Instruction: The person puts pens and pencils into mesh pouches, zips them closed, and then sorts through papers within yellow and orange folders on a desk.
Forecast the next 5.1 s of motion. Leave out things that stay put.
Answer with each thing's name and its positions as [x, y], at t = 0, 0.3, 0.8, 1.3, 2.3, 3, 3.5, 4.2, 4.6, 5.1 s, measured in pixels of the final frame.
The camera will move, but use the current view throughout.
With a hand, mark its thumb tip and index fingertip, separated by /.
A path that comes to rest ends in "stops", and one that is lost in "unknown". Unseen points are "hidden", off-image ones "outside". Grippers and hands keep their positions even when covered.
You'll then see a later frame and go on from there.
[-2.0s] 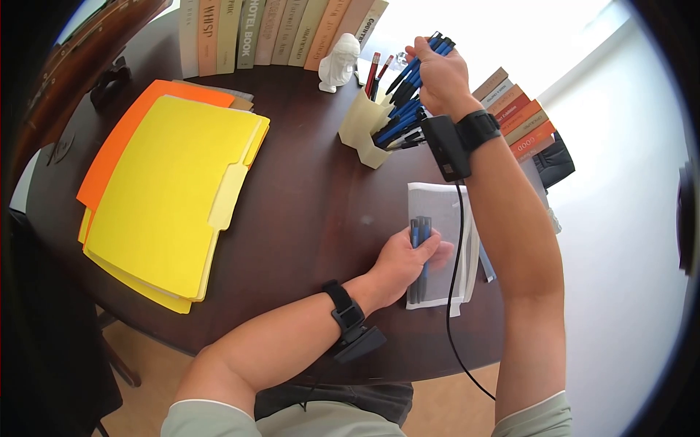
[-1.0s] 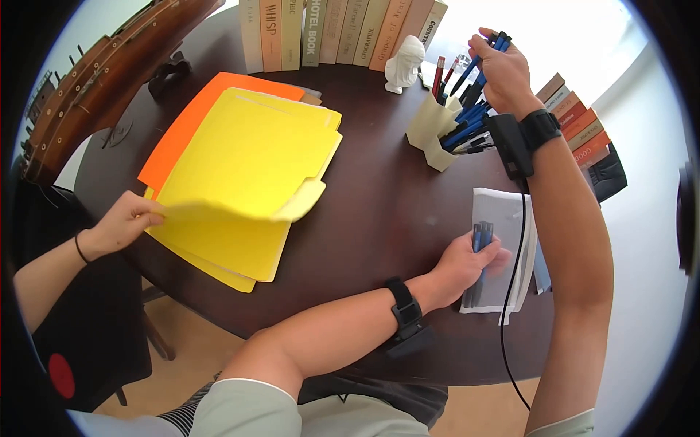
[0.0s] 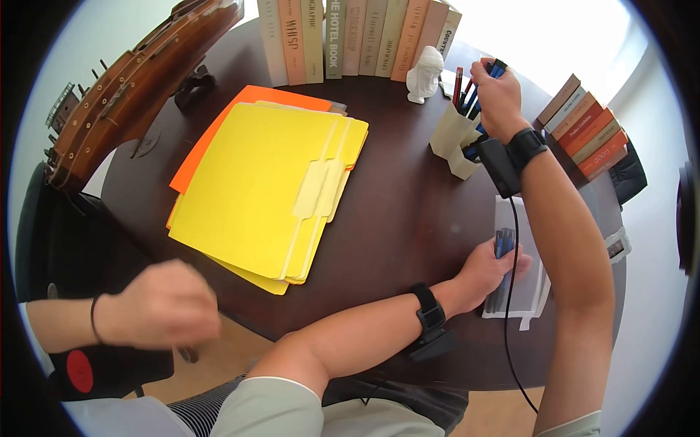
bunch of blue pens: [485, 85] [488, 90] [491, 92] [491, 89] [478, 98] [471, 108] [471, 108] hidden hidden hidden
bunch of blue pens: [501, 270] [500, 270] [500, 269] [500, 269] [499, 269] [499, 268] [493, 249] [504, 277] [512, 275] [601, 240]
white mesh zipper pouch: [517, 259] [516, 259] [520, 259] [520, 260] [518, 260] [519, 259] [513, 237] [518, 271] [519, 273] [512, 249]
left hand: [519, 244]/[521, 254] [520, 244]/[521, 253] [521, 246]/[522, 253] [520, 247]/[522, 253] [521, 248]/[522, 254] [518, 246]/[519, 252] [502, 218]/[508, 221] [514, 239]/[522, 246] [516, 240]/[525, 237] [497, 219]/[508, 214]
right hand: [474, 61]/[479, 62] [476, 66]/[479, 67] [481, 64]/[484, 65] [482, 60]/[480, 64] [474, 81]/[483, 68] [487, 81]/[483, 76] [563, 207]/[556, 201] [519, 273]/[511, 269] [520, 274]/[512, 279] [612, 237]/[604, 238]

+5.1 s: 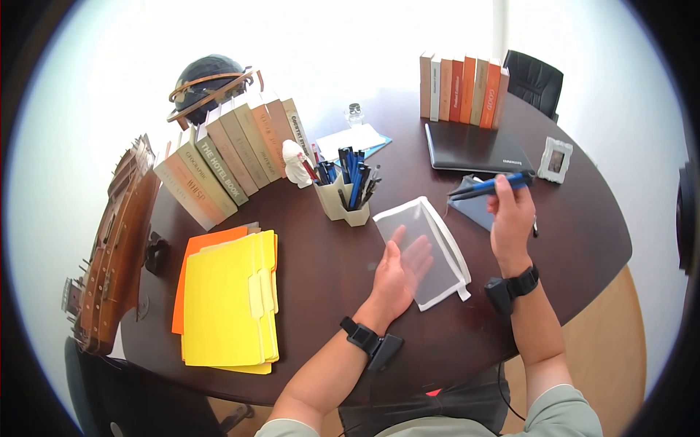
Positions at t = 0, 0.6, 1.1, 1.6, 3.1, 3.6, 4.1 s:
bunch of blue pens: [491, 187] [325, 145] [332, 172] hidden hidden hidden hidden
white mesh zipper pouch: [422, 252] [428, 257] [425, 256] [418, 252] [503, 210] [511, 215] [486, 238]
gray mesh zipper pouch: [481, 205] [481, 205] [481, 205] [481, 205] [499, 215] [505, 222] [481, 247]
left hand: [389, 241]/[405, 228] [391, 242]/[407, 231] [390, 242]/[407, 231] [387, 242]/[400, 229] [440, 301]/[443, 294] [364, 383]/[360, 371] [423, 341]/[417, 326]
right hand: [498, 175]/[494, 182] [318, 144]/[331, 148] [345, 138]/[358, 124] [454, 265]/[456, 249] [516, 232]/[528, 206] [522, 235]/[537, 208] [515, 245]/[517, 216]

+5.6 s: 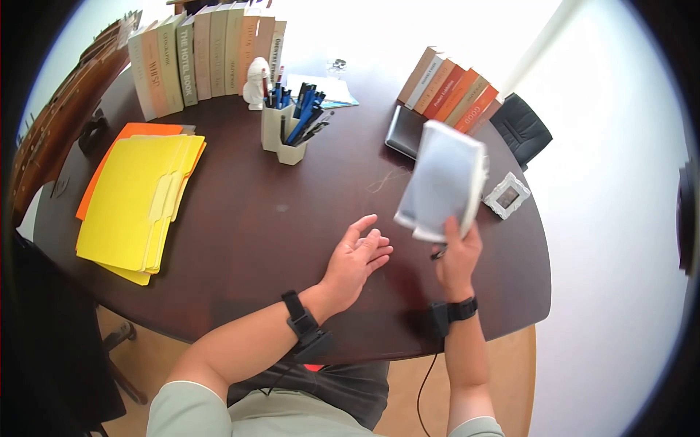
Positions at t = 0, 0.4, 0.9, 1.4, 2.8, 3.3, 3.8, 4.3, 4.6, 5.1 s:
white mesh zipper pouch: [446, 180] [421, 94] [359, 128] stops
gray mesh zipper pouch: [440, 186] [414, 101] [363, 140] stops
yellow file folder: [133, 203] [133, 203] [133, 203] [133, 203] [142, 197] [136, 197] [143, 197] [143, 197] [143, 202] [218, 262]
stack of yellow file folders: [142, 210] [142, 210] [142, 210] [142, 210] [147, 204] [141, 204] [145, 203] [144, 203] [146, 208] [213, 267]
left hand: [373, 232]/[375, 221] [373, 232]/[379, 226] [353, 215]/[356, 210] [318, 174]/[321, 174] [134, 176]/[119, 168] [120, 208]/[111, 201] [123, 212]/[109, 212] [119, 203]/[116, 203] [116, 196]/[117, 189] [180, 262]/[182, 241]
right hand: [451, 216]/[448, 211] [427, 113]/[431, 112] [388, 196]/[388, 195] [387, 204]/[386, 206] [385, 206]/[383, 206] [385, 206]/[384, 206] [384, 207]/[384, 207] [386, 208]/[385, 208] [385, 208]/[384, 208] [355, 217]/[345, 220]

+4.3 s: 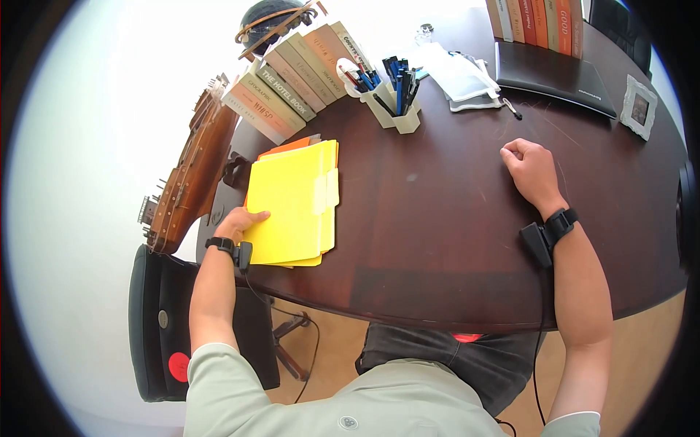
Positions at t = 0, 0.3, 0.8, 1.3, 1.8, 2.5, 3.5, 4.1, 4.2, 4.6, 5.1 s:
yellow file folder: [290, 203] [289, 207] [364, 241] [489, 221] [505, 208] [499, 201] [480, 190] [493, 192] [496, 189] [489, 177] [476, 171]
stack of yellow file folders: [294, 208] [295, 211] [364, 247] [481, 225] [497, 213] [508, 219] stops
left hand: [267, 212]/[266, 214] [259, 207]/[262, 202] [308, 241]/[315, 225] [432, 221]/[429, 205] [454, 205]/[439, 183] [476, 296]/[498, 231] [460, 235]/[477, 226] [469, 241]/[485, 233] [469, 241]/[486, 233] [420, 190]/[409, 170] [403, 178]/[428, 173]
right hand: [507, 151]/[508, 151] [506, 152]/[507, 152] [468, 167]/[468, 175] [534, 167]/[536, 131] [550, 162]/[548, 149] [528, 162]/[536, 151] [521, 161]/[521, 158] [518, 172]/[523, 162] [524, 173]/[527, 164] [542, 157]/[534, 152] [538, 145]/[521, 142]

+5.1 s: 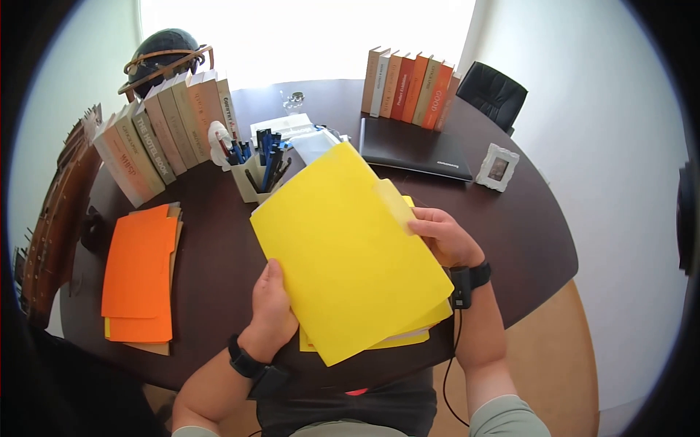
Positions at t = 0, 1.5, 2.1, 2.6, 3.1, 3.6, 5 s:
yellow file folder: [350, 251] [305, 275] [302, 266] [296, 282] [308, 291] [312, 292] [367, 268]
white sheet of paper: hidden [286, 283] [249, 301] [355, 262] [495, 237] [497, 252] [497, 252]
left hand: [275, 259]/[298, 252] [266, 259]/[298, 258] [279, 253]/[298, 248] [280, 257]/[292, 249] [291, 262]/[297, 252] [303, 267]/[301, 255] [292, 262]/[303, 254]
right hand: [407, 223]/[389, 220] [298, 402]/[285, 326] [306, 377]/[285, 356] [403, 342]/[415, 319] [514, 276]/[518, 269] [479, 293]/[499, 275] [432, 326]/[431, 303]

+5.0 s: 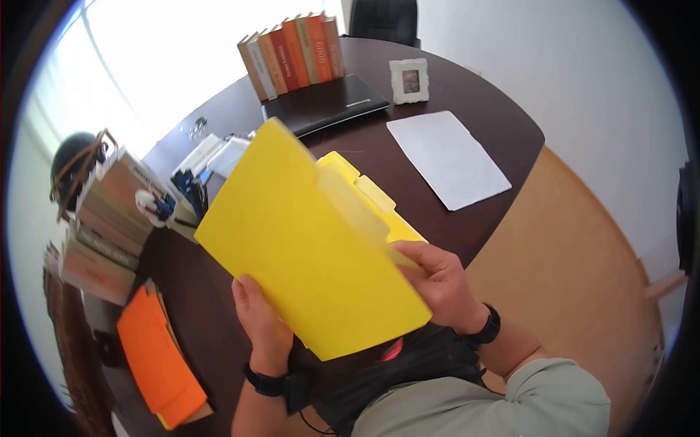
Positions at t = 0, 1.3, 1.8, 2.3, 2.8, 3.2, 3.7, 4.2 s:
yellow file folder: [306, 246] [284, 286] [273, 291] [268, 289] [274, 285] [272, 282] [268, 281] [284, 273]
white sheet of paper: hidden hidden hidden hidden hidden hidden [389, 220] [454, 148]
left hand: [246, 276]/[254, 262] [269, 271]/[279, 273] [269, 283]/[273, 272] [266, 289]/[274, 273] [278, 275]/[274, 270] [285, 278]/[278, 274] [264, 273]/[273, 271] [249, 271]/[275, 266]
right hand: [393, 272]/[382, 248] [405, 251]/[413, 220] [399, 260]/[406, 227] [418, 219]/[403, 216] [383, 256]/[379, 231] [380, 251]/[382, 222] [418, 220]/[423, 203] [506, 156]/[513, 150]

